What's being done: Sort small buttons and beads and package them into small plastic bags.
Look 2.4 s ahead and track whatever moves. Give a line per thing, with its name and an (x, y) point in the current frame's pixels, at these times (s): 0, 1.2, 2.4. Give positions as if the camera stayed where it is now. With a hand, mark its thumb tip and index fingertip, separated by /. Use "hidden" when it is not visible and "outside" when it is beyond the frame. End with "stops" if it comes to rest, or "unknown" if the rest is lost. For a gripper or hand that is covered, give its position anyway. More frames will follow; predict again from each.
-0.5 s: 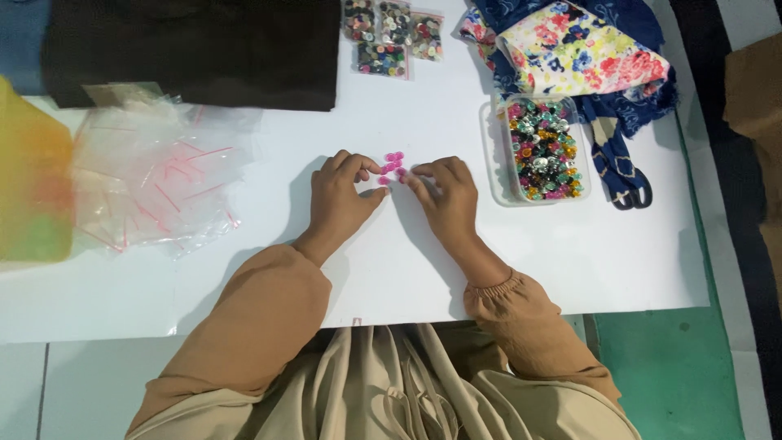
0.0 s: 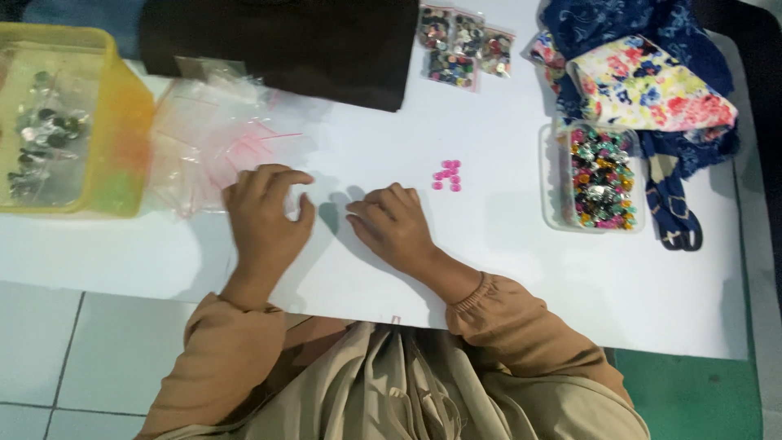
small clear plastic zip bag: hidden (207, 157) (428, 111)
left hand: (301, 199)/(308, 185) (220, 179)/(180, 139) (408, 102)/(412, 96)
right hand: (353, 215)/(352, 207) (226, 147)/(210, 141) (450, 125)/(452, 126)

